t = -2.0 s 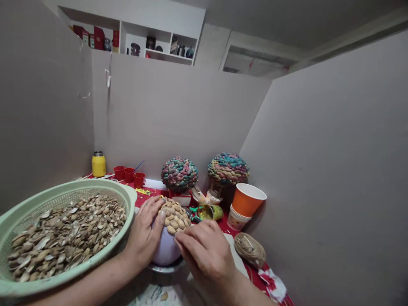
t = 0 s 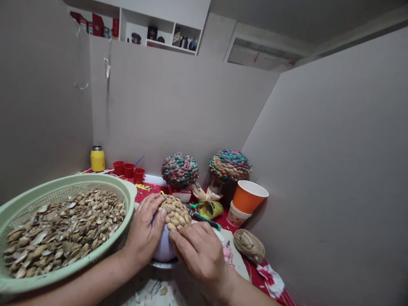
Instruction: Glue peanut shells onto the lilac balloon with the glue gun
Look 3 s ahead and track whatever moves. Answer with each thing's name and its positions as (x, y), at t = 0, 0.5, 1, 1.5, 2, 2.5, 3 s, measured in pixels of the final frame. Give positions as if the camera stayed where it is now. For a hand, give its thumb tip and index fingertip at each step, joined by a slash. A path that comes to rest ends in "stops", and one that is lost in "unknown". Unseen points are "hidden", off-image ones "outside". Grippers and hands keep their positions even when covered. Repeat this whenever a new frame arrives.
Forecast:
pink glue gun: (227, 254) (227, 254) (227, 254) (230, 273) (224, 268) (278, 276) (260, 218)
left hand: (162, 210)/(165, 200) (160, 209)/(165, 199) (155, 206)/(156, 187) outside (172, 296)/(196, 291) (167, 271)/(179, 266) (153, 278)/(164, 276)
right hand: (178, 240)/(170, 236) (179, 243)/(173, 239) (207, 253)/(199, 238) (236, 278)/(235, 271) (246, 299)/(224, 254) (281, 289)/(271, 253) (240, 219)/(236, 222)

